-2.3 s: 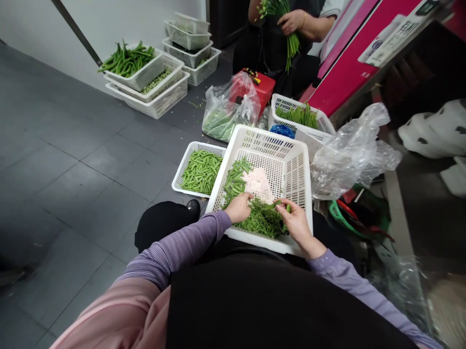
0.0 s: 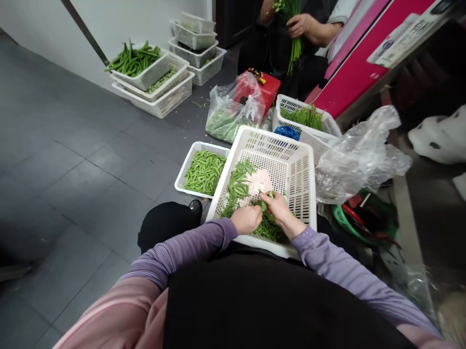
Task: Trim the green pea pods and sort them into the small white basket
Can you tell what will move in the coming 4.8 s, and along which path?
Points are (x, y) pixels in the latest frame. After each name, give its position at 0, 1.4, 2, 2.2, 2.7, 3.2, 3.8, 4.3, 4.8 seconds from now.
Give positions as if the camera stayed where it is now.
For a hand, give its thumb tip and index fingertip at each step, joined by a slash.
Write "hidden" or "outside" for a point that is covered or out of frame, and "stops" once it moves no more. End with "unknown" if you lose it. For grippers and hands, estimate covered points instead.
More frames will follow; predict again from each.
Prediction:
handful of green pea pods: (267, 200) (272, 190) (252, 187) (262, 196) (280, 202) (281, 208) (275, 190) (244, 183) (260, 196)
left hand: (262, 213)/(258, 215) (258, 218)/(258, 224) (248, 205)/(247, 207) (251, 200)/(254, 205) (257, 217)/(254, 222) (263, 221)/(262, 226) (255, 228)/(254, 231) (253, 230)/(253, 232) (255, 198)/(256, 202)
right hand: (259, 193)/(266, 197) (272, 180)/(272, 185) (248, 191)/(247, 189) (258, 199)/(258, 198) (269, 205)/(273, 202) (272, 207)/(272, 202) (269, 177)/(273, 184) (246, 185)/(244, 185) (259, 197)/(258, 194)

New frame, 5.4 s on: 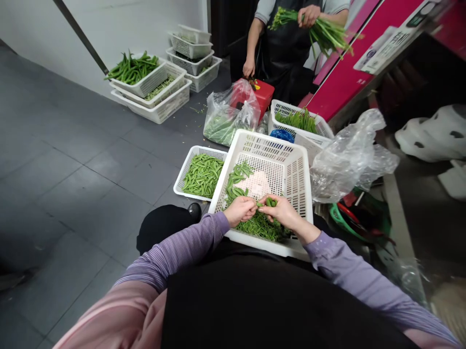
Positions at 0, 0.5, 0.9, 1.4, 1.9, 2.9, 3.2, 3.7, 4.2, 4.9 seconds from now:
handful of green pea pods: (269, 203) (281, 197) (271, 228) (270, 193) (265, 193) (285, 226) (275, 219) (266, 216) (263, 185) (272, 207)
left hand: (257, 207)/(252, 210) (256, 213)/(255, 204) (260, 233)/(257, 237) (250, 226)/(253, 222) (251, 216)/(250, 219) (257, 216)/(262, 209) (260, 229)/(256, 232) (259, 215)/(256, 220) (252, 222)/(257, 220) (261, 214)/(259, 216)
right hand: (258, 210)/(260, 205) (270, 196)/(274, 196) (268, 226)/(263, 220) (263, 189)/(262, 189) (258, 196)/(257, 197) (275, 225)/(271, 226) (268, 226)/(266, 219) (260, 220)/(262, 220) (262, 187)/(264, 185) (264, 202)/(268, 207)

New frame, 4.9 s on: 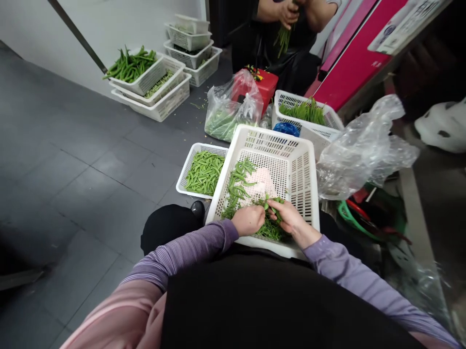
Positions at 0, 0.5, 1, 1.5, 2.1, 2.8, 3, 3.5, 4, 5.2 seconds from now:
handful of green pea pods: (275, 207) (288, 227) (276, 228) (260, 182) (268, 202) (277, 210) (285, 205) (270, 223) (266, 209) (244, 189)
left hand: (263, 214)/(261, 216) (254, 207)/(252, 212) (264, 233)/(259, 236) (253, 226)/(258, 224) (253, 203)/(254, 206) (258, 209)/(260, 213) (256, 219)/(258, 211) (260, 223)/(255, 227) (256, 207)/(256, 215) (248, 218)/(245, 221)
right hand: (265, 201)/(270, 206) (278, 225)/(276, 225) (274, 236)/(272, 234) (257, 185)/(257, 183) (265, 205)/(260, 203) (270, 211)/(271, 211) (277, 205)/(280, 206) (269, 221)/(264, 216) (258, 207)/(258, 208) (241, 194)/(243, 193)

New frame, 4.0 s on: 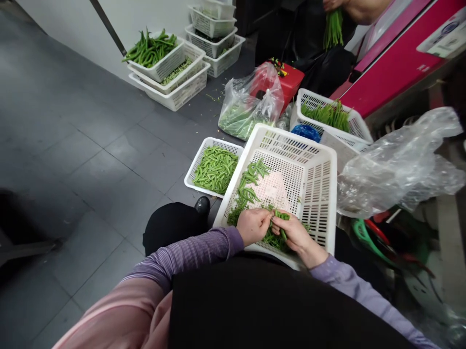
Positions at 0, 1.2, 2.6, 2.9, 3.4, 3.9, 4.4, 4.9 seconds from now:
handful of green pea pods: (280, 220) (255, 192) (296, 235) (296, 236) (295, 217) (230, 165) hidden hidden
left hand: (270, 217)/(268, 225) (258, 225)/(254, 228) (262, 207)/(263, 210) (277, 228)/(280, 222) (276, 219)/(277, 226) (260, 235)/(258, 236) (260, 240)/(259, 242) (261, 226)/(256, 227)
right hand: (272, 217)/(271, 218) (252, 198)/(254, 197) (288, 230)/(279, 226) (289, 234)/(282, 231) (285, 211)/(284, 210) (224, 157)/(224, 157) (230, 163)/(232, 163) (257, 195)/(260, 194)

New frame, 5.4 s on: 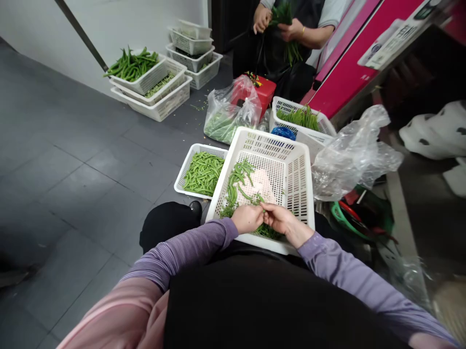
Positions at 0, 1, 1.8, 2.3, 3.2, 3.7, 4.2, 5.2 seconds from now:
handful of green pea pods: (262, 208) (263, 215) (258, 183) (265, 199) (266, 206) (262, 202) (244, 192) (263, 207)
left hand: (263, 216)/(261, 215) (263, 213)/(260, 221) (249, 197)/(252, 202) (257, 201)/(257, 205) (258, 220)/(256, 226) (257, 214)/(255, 220) (252, 226)/(251, 228) (261, 215)/(261, 216)
right hand: (258, 204)/(263, 205) (262, 218)/(262, 223) (254, 185)/(255, 185) (262, 202)/(262, 202) (265, 209)/(262, 206) (263, 194)/(265, 198) (244, 196)/(245, 196) (260, 202)/(261, 204)

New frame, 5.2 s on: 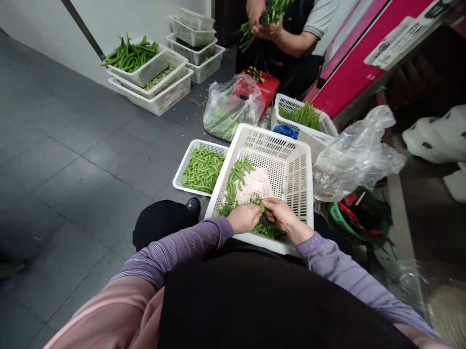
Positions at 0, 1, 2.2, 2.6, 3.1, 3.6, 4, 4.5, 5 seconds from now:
handful of green pea pods: (262, 207) (265, 222) (264, 207) (275, 223) (270, 224) (259, 184) (245, 179) (263, 198) (278, 198)
left hand: (261, 215)/(260, 216) (260, 222)/(258, 229) (255, 205)/(254, 208) (248, 201)/(248, 202) (261, 224)/(259, 227) (253, 224)/(257, 217) (246, 199)/(248, 203) (255, 201)/(255, 205) (250, 217)/(252, 210)
right hand: (260, 201)/(261, 204) (262, 226)/(262, 229) (259, 201)/(261, 203) (267, 217)/(266, 219) (264, 227)/(263, 230) (253, 177)/(254, 179) (243, 183)/(244, 183) (259, 202)/(259, 202) (271, 198)/(274, 199)

